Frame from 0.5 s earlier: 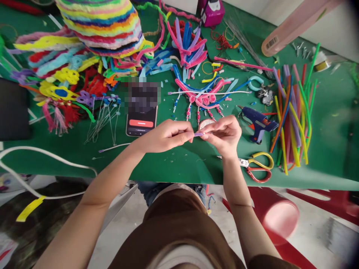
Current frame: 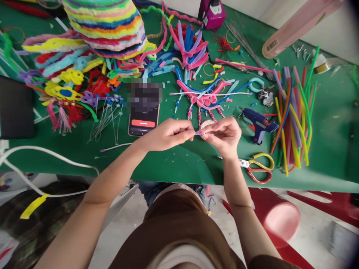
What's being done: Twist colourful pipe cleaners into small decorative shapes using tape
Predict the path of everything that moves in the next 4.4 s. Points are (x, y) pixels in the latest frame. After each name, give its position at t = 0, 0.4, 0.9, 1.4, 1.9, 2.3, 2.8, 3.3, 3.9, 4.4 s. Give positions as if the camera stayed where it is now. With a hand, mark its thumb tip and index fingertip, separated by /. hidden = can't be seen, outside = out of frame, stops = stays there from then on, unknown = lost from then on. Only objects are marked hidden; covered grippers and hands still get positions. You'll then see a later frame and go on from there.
purple pipe cleaner with beaded stem: (198, 133) (196, 132) (195, 132) (197, 129) (197, 128) (196, 124) (196, 124) (196, 126) (200, 134) (200, 134)
left hand: (196, 135)/(189, 141) (194, 132)/(187, 140) (194, 132)/(189, 139) (188, 133)/(186, 134) (197, 128)/(193, 136) (195, 125)/(191, 133) (195, 125)/(191, 133) (196, 127)/(192, 135) (203, 138)/(194, 145) (205, 138)/(191, 145)
right hand: (201, 137)/(214, 131) (202, 135)/(201, 133) (199, 133)/(195, 131) (214, 125)/(210, 125) (208, 128)/(202, 126) (214, 132)/(209, 129) (213, 132)/(207, 129) (209, 131)/(203, 130) (206, 135)/(213, 123) (204, 135)/(216, 128)

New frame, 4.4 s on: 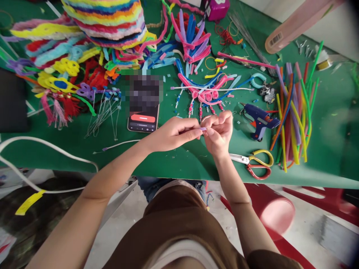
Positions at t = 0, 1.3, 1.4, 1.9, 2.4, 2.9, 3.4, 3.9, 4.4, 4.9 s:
purple pipe cleaner with beaded stem: (203, 129) (186, 132) (187, 132) (186, 131) (187, 131) (198, 128) (193, 129) (196, 131) (196, 129) (194, 125)
left hand: (208, 133)/(193, 141) (153, 96)/(160, 87) (152, 97)/(160, 90) (148, 93)/(152, 89) (170, 103)/(175, 100) (194, 129)/(193, 129) (193, 128)/(189, 137) (190, 137)/(187, 146) (194, 130)/(194, 140) (192, 127)/(191, 136)
right hand: (207, 130)/(218, 123) (202, 132)/(217, 127) (203, 132)/(217, 127) (204, 131)/(217, 126) (204, 131)/(217, 125) (207, 127)/(220, 123) (194, 132)/(193, 127) (211, 123)/(208, 123) (203, 127)/(199, 125) (215, 126)/(209, 125)

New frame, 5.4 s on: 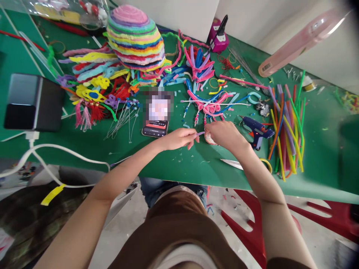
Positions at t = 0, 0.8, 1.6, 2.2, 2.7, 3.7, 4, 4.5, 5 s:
right hand: (214, 130)/(209, 131) (212, 128)/(218, 124) (206, 131)/(211, 129) (204, 132)/(216, 125) (204, 135)/(210, 129) (204, 135)/(215, 126) (204, 135)/(215, 126) (204, 136)/(213, 127) (203, 136)/(211, 127)

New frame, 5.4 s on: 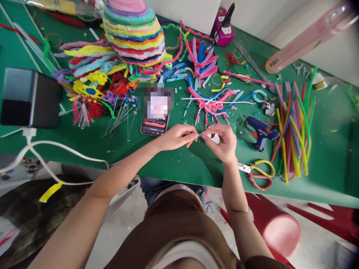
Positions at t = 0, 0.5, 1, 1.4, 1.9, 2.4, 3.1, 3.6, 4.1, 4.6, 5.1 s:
purple pipe cleaner with beaded stem: (200, 135) (197, 133) (185, 136) (184, 137) (184, 138) (183, 138) (180, 140) (192, 138) (203, 133) (205, 132) (195, 131)
left hand: (199, 135)/(194, 143) (198, 136)/(194, 143) (154, 111)/(164, 104) (142, 118)/(153, 109) (145, 127)/(154, 125) (151, 115)/(161, 105) (150, 116)/(163, 104) (187, 139)/(188, 143) (201, 136)/(202, 137) (196, 135)/(191, 140) (172, 114)/(177, 111)
right hand: (203, 137)/(210, 128) (199, 136)/(208, 124) (200, 134)/(206, 127) (199, 135)/(203, 127) (199, 136)/(204, 127) (197, 136)/(200, 129) (196, 137)/(195, 130) (200, 137)/(207, 127) (205, 135)/(210, 123) (218, 130)/(226, 120) (207, 131)/(211, 125)

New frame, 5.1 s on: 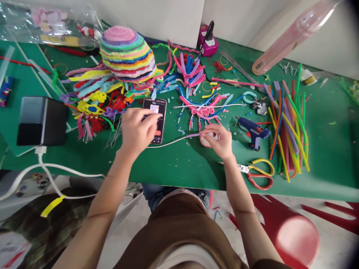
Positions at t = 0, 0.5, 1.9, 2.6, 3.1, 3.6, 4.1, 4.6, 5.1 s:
purple pipe cleaner with beaded stem: (188, 136) (187, 138) (196, 123) (197, 126) (203, 136) stops
left hand: (165, 122)/(170, 119) (150, 124)/(156, 116) (192, 127)/(191, 132) (194, 129)/(192, 135) (203, 138)/(203, 145) (202, 137)/(199, 146) (202, 138)/(199, 147) (202, 138)/(195, 149) (202, 138)/(196, 150)
right hand: (200, 134)/(203, 129) (200, 136)/(201, 130) (214, 131)/(209, 130) (215, 131)/(209, 131) (209, 134)/(218, 132) (205, 138)/(213, 133) (208, 136)/(210, 128) (205, 136)/(209, 130) (199, 139)/(208, 130)

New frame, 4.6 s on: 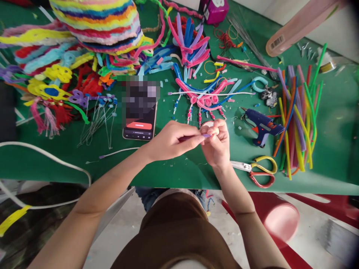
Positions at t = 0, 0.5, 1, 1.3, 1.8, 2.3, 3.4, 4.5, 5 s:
purple pipe cleaner with beaded stem: (205, 135) (204, 136) (206, 133) (200, 132) (196, 123) (197, 126) (201, 135) (198, 136) (198, 138)
left hand: (206, 138)/(195, 150) (205, 138)/(196, 150) (202, 137)/(199, 142) (197, 138)/(200, 134) (196, 124)/(190, 131) (198, 127)/(192, 134) (207, 137)/(196, 142) (199, 136)/(191, 142) (197, 139)/(194, 141)
right hand: (210, 135)/(213, 126) (201, 138)/(213, 126) (218, 129)/(231, 121) (207, 131)/(217, 122) (221, 131)/(217, 129) (216, 132)/(208, 130) (204, 135)/(220, 126) (198, 138)/(217, 133) (199, 139)/(215, 130)

